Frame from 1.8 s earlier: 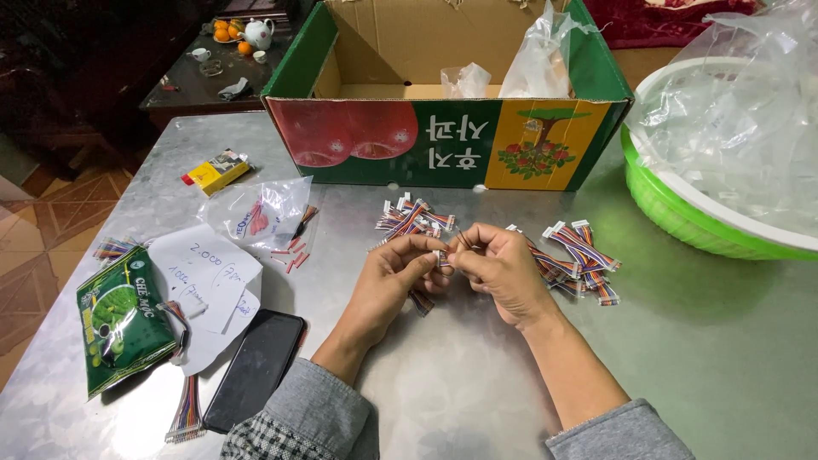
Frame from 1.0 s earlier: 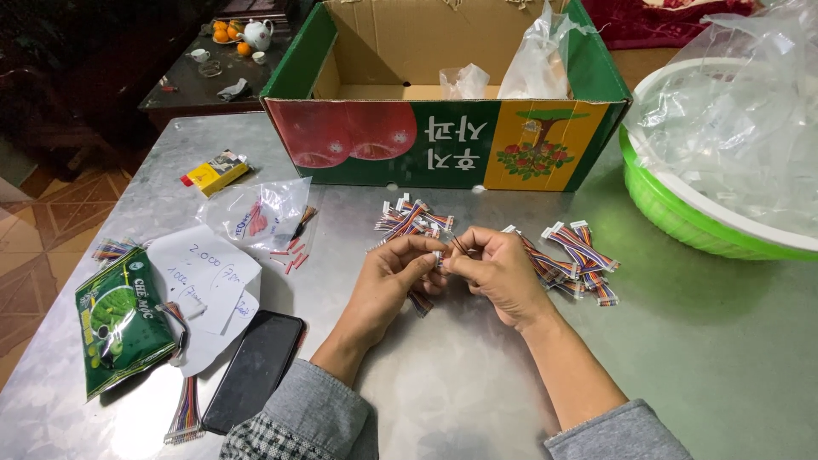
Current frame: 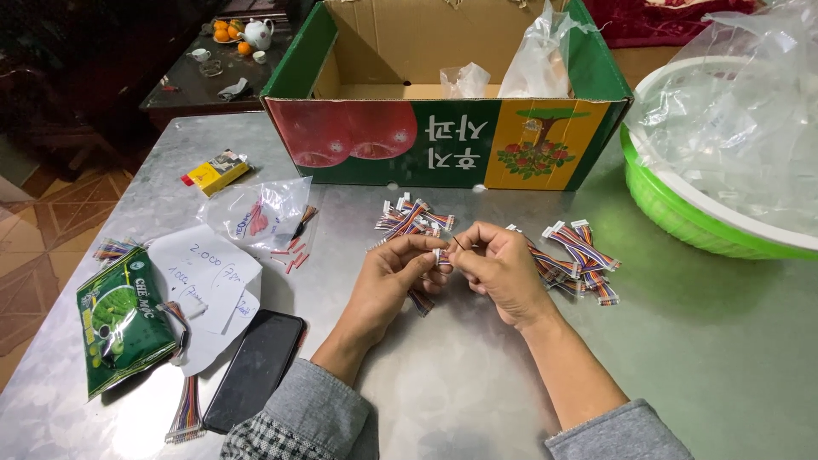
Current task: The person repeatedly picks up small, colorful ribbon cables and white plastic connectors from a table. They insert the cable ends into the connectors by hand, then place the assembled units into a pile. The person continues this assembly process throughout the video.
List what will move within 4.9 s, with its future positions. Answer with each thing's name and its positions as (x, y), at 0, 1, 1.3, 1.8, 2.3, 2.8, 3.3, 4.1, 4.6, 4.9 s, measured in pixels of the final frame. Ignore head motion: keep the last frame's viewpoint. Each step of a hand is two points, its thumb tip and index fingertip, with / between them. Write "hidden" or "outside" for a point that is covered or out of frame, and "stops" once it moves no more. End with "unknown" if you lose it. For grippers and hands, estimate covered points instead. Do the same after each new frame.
bunch of colorful ribbon cables: (413, 222) (413, 222) (413, 222) (413, 222) (413, 222) (413, 222) (413, 222) (415, 273) (403, 276) (403, 281)
left hand: (436, 255)/(444, 244) (434, 258)/(443, 244) (433, 257)/(441, 243) (434, 257)/(442, 246) (435, 259)/(444, 245) (436, 259)/(444, 247) (434, 255)/(434, 232) (393, 259)/(404, 264) (378, 256)/(391, 258) (372, 258)/(392, 252)
right hand: (448, 258)/(457, 259) (447, 262)/(454, 260) (445, 261)/(455, 260) (442, 261)/(453, 261) (450, 265)/(455, 265) (449, 266)/(455, 265) (447, 256)/(455, 250) (446, 218)/(443, 215) (394, 228)/(393, 223) (422, 210)/(412, 207)

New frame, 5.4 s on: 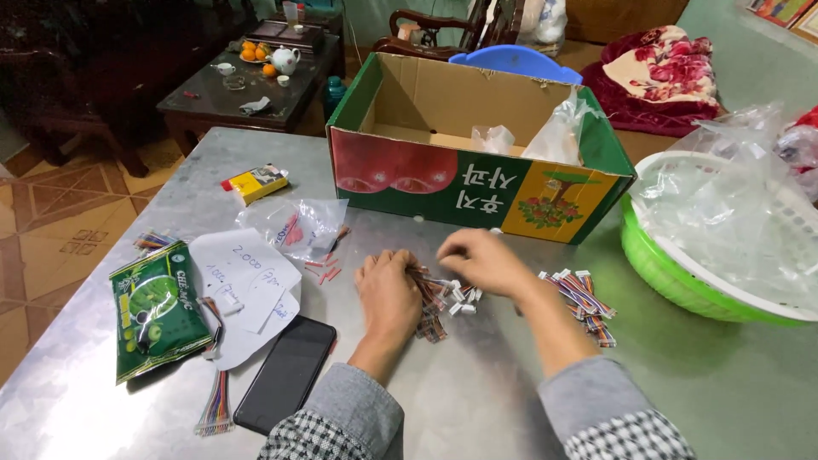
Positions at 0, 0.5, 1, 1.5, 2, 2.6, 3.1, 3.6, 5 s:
multicolored ribbon cable: hidden (469, 291) (506, 273) (501, 271) (496, 277) (491, 276) (490, 288) (503, 276) (484, 285)
bunch of colorful ribbon cables: (428, 300) (431, 304) (431, 299) (430, 279) stops
left hand: (404, 283)/(416, 274) (432, 272)/(439, 271) (460, 288)/(463, 279) (488, 305)/(485, 292) (466, 305)/(469, 316) (471, 292)/(474, 311) (479, 300)/(487, 310) (490, 325)/(488, 319) (466, 281)/(467, 270)
right hand: (442, 262)/(436, 264) (484, 296)/(486, 295) (508, 287)/(507, 283) (485, 280)/(487, 283) (475, 284)/(477, 285) (486, 270)/(494, 281) (480, 274)/(485, 270) (497, 268)/(500, 271) (472, 294)/(480, 291)

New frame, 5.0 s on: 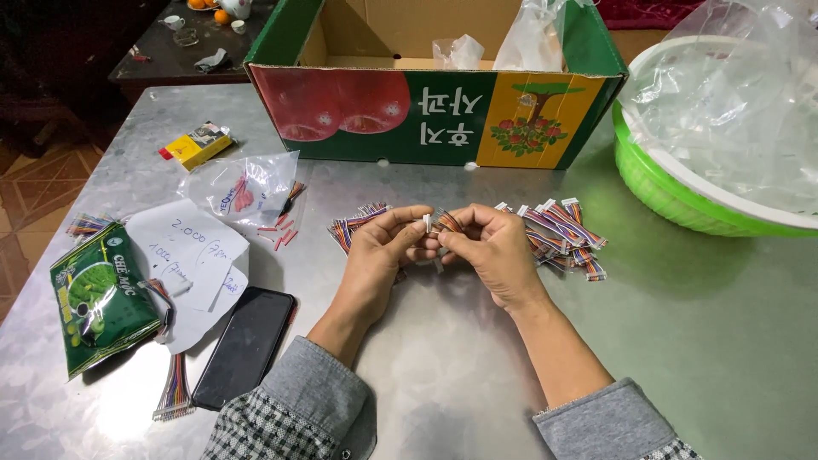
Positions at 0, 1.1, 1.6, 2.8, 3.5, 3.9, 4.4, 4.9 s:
left hand: (425, 224)/(429, 211) (430, 224)/(436, 222) (433, 224)/(436, 223) (429, 238)/(438, 219) (431, 225)/(436, 223) (433, 232)/(437, 220) (433, 239)/(440, 217) (434, 227)/(437, 221)

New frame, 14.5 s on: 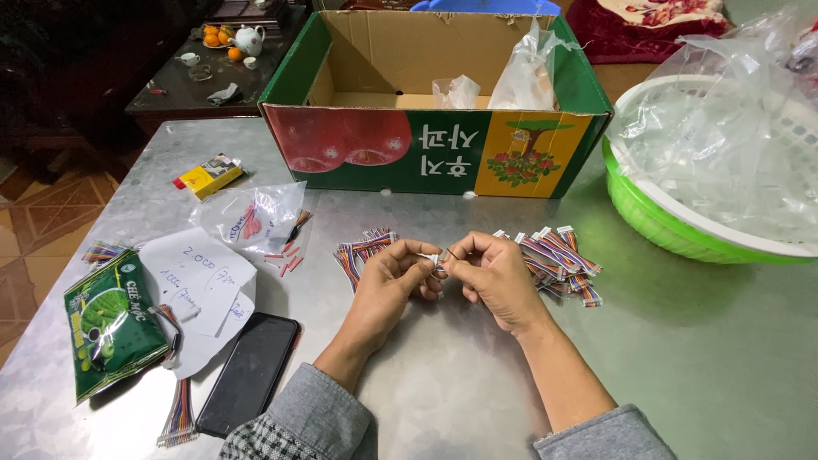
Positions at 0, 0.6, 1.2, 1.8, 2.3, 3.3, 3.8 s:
multicolored ribbon cable: (442, 266) (442, 266) (441, 267) (496, 251) (495, 277) stops
white plastic connector: (433, 259) (436, 260) (436, 261) (476, 248) (475, 247) (475, 247) hidden
bunch of colorful ribbon cables: (360, 252) (360, 252) (360, 252) (380, 262) (387, 263) (387, 282) (385, 283)
left hand: (433, 264)/(439, 251) (433, 265)/(439, 252) (433, 266)/(439, 252) (351, 226)/(358, 217) (374, 257)/(377, 237) (363, 240)/(370, 229) (350, 245)/(359, 227)
right hand: (438, 265)/(448, 266) (446, 265)/(454, 266) (445, 269)/(451, 269) (480, 253)/(486, 245) (409, 279)/(410, 261) (410, 260)/(414, 262) (436, 249)/(434, 232)

